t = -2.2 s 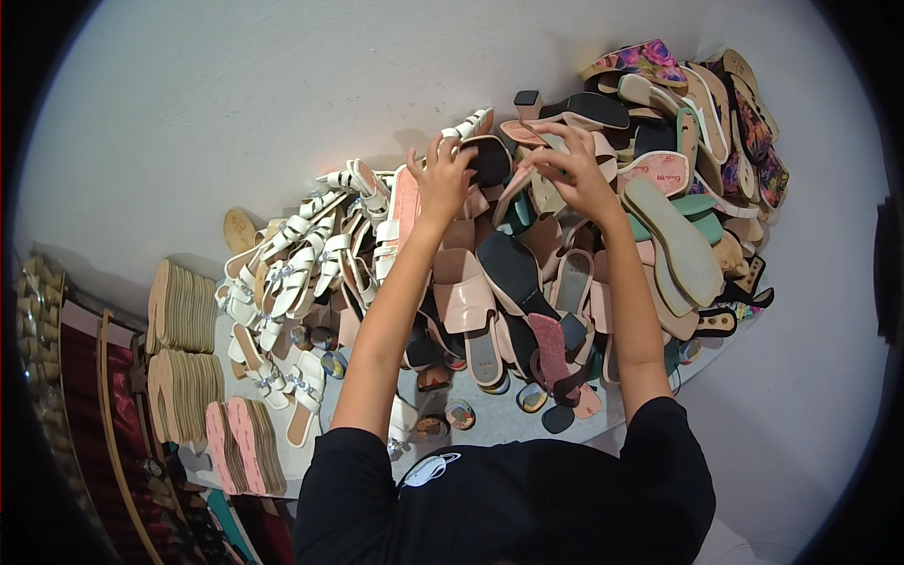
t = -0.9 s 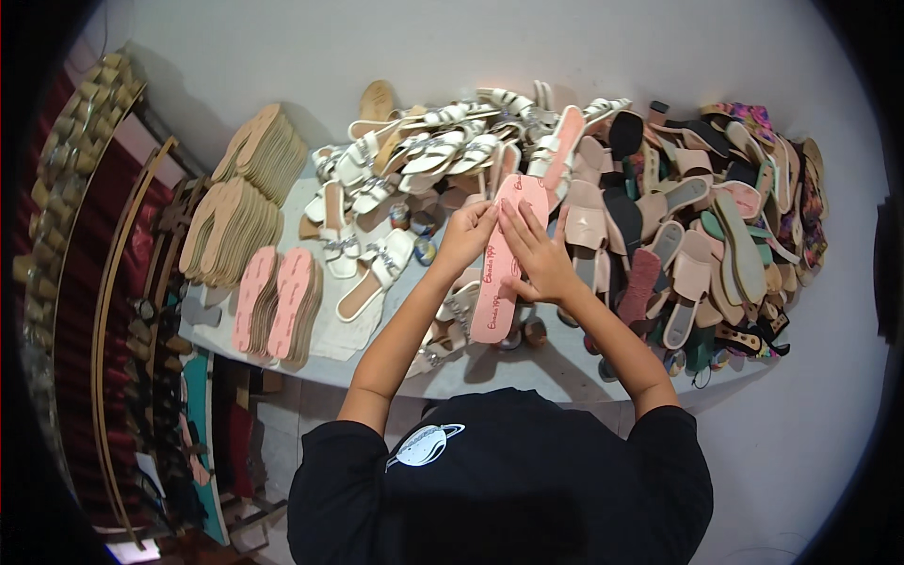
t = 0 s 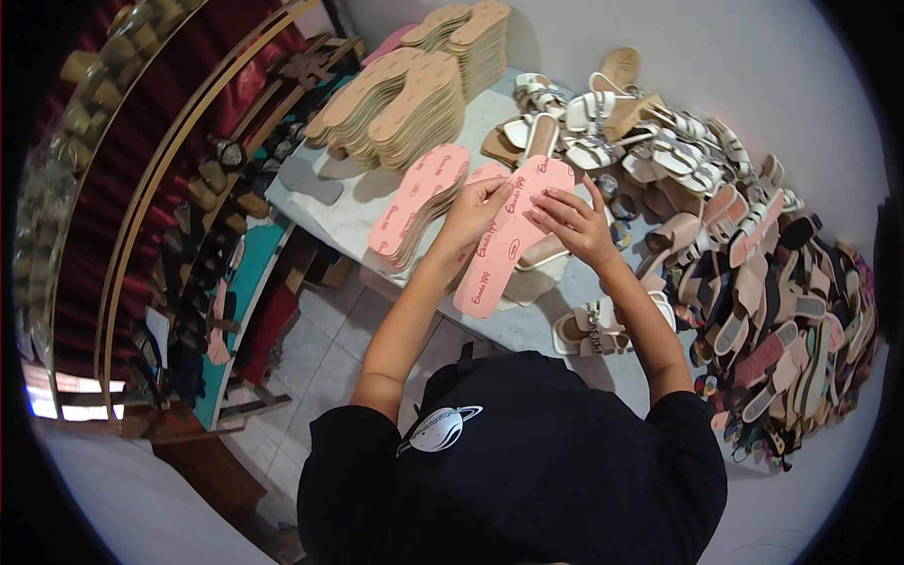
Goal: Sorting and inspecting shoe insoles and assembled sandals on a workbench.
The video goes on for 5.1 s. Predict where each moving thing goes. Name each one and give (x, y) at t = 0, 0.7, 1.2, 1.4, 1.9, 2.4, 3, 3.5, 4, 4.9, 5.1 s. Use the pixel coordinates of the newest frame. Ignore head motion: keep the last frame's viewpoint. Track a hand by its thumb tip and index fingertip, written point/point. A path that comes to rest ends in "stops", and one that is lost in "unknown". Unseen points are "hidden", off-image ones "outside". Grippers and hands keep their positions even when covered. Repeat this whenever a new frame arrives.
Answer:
pink printed insole: (510, 234) (415, 191) (410, 197) (409, 199) (411, 201) (411, 201) (409, 202) (411, 192) stops
left hand: (509, 186)/(517, 186) (410, 260)/(372, 226) (400, 257)/(367, 232) (399, 258)/(366, 233) (400, 259)/(368, 234) (400, 261)/(368, 235) (400, 260)/(363, 233) (474, 262)/(463, 231) (620, 293)/(630, 266) (765, 285)/(774, 270) (762, 262)/(778, 252)
right hand: (546, 223)/(531, 213) (460, 176)/(442, 165) (460, 188)/(431, 175) (462, 192)/(433, 179) (464, 199)/(434, 184) (466, 201)/(433, 184) (473, 214)/(435, 186) (519, 249)/(501, 228) (633, 296)/(637, 272) (773, 309)/(777, 293) (773, 279)/(773, 266)

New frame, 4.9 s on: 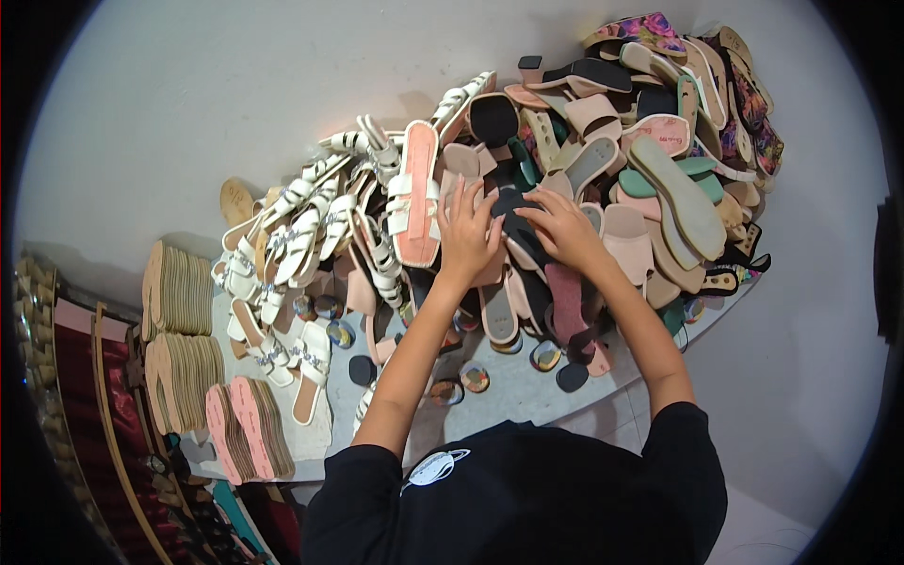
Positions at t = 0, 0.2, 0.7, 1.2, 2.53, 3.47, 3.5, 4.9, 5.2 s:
pink printed insole: hidden hidden hidden (516, 174) (489, 228) (329, 405) (325, 410) (222, 438) (225, 437)
left hand: (499, 220)/(493, 196) (489, 191)/(496, 162) (488, 182)/(492, 129) (476, 176)/(487, 127) (466, 246)/(476, 230) (322, 415)/(326, 403) (318, 421)/(323, 410) (252, 472)/(227, 471) (256, 472)/(231, 468)
right hand: (538, 227)/(521, 211) (521, 187)/(507, 178) (494, 202)/(498, 196) (524, 191)/(535, 176) (478, 300)/(473, 234) (377, 392)/(347, 394) (369, 397)/(340, 400) (237, 410)/(225, 417) (242, 413)/(229, 418)

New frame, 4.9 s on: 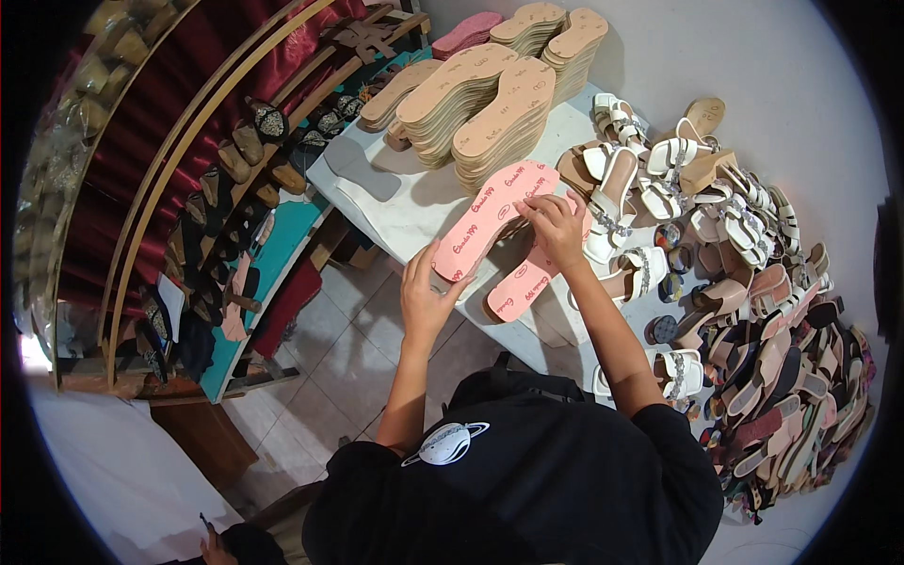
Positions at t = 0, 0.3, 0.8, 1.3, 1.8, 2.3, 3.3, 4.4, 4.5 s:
left hand: (469, 279)/(436, 243) (464, 280)/(438, 244) (467, 281)/(439, 246) (551, 288)/(551, 253) (664, 350)/(682, 326) (740, 393)/(759, 378) (794, 354)/(817, 338) (813, 378)/(833, 347) (806, 407)/(830, 373)
right hand: (533, 216)/(519, 206) (530, 222)/(515, 209) (531, 227)/(515, 211) (585, 271)/(582, 253) (678, 354)/(689, 339) (740, 408)/(755, 396) (799, 345)/(796, 343) (830, 357)/(834, 350) (827, 361)/(832, 354)

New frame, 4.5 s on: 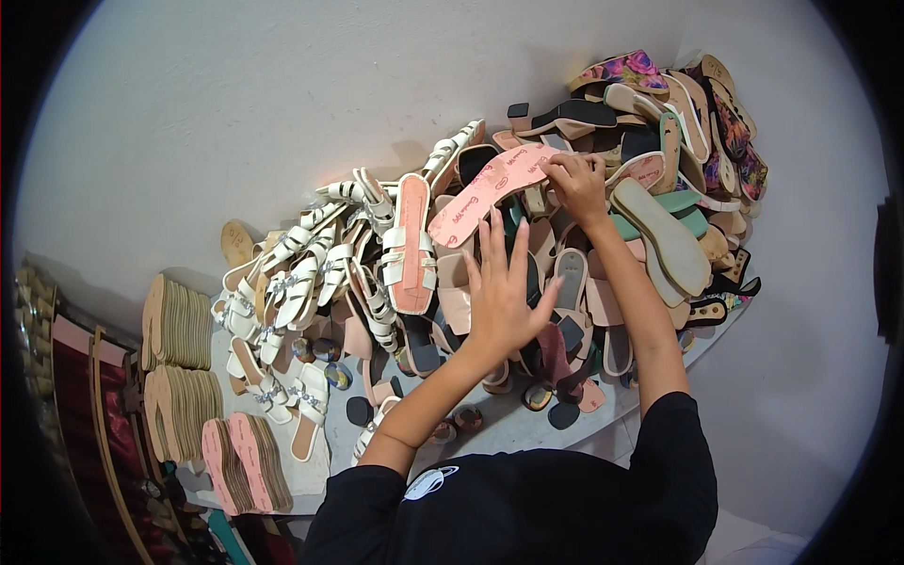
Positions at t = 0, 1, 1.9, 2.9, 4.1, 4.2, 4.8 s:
stained pink printed insole: (490, 186) (454, 350) (317, 395) (233, 464) (226, 466) stops
left hand: (552, 279)/(517, 220) (434, 340)/(438, 321) (295, 392)/(300, 377) (245, 499)/(216, 478) (253, 502)/(225, 495) (252, 502)/(225, 495) (250, 496)/(226, 488)
right hand: (550, 176)/(542, 167) (475, 301)/(468, 248) (380, 492)/(364, 478) (249, 436)/(236, 442) (243, 443)/(223, 448) (243, 444)/(223, 448) (252, 450)/(231, 451)

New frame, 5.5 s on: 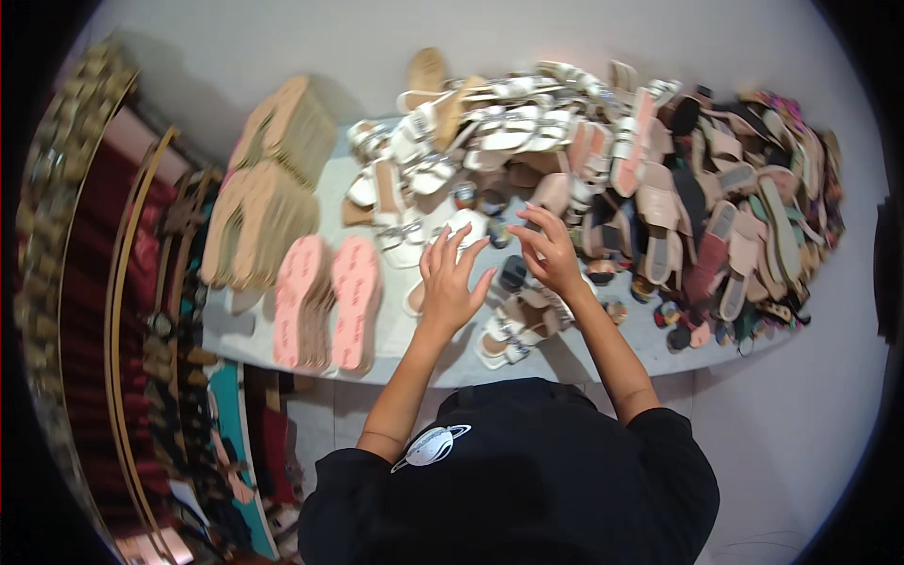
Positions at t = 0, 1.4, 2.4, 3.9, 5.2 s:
pink printed insole: hidden hidden (718, 124) (673, 191) (613, 213)
left hand: (491, 274)/(485, 243) (691, 144)/(697, 113) (692, 145)/(698, 115) (656, 211)/(654, 206) (589, 243)/(589, 228)
right hand: (525, 246)/(510, 228) (698, 128)/(703, 124) (727, 125)/(729, 122) (673, 216)/(679, 176) (646, 232)/(639, 212)

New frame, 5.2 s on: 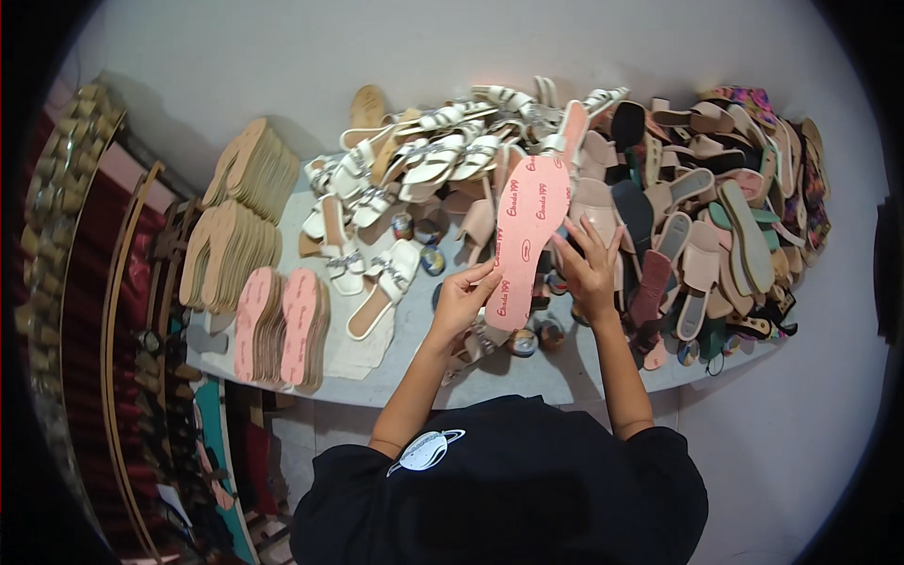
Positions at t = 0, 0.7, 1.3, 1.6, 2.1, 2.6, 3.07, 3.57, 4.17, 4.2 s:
pink printed insole: (525, 240) (317, 320) (236, 335) (239, 332) stops
left hand: (497, 272)/(502, 256) (329, 348)/(310, 325) (268, 374)/(234, 364) (271, 370)/(251, 362) (275, 370)/(254, 360) (274, 372)/(253, 359) (275, 372)/(254, 358) (274, 370)/(249, 357) (387, 337)/(385, 315) (399, 338)/(399, 314)
right hand: (567, 256)/(552, 237) (374, 290)/(358, 288) (282, 302)/(264, 301) (285, 299)/(267, 296) stops

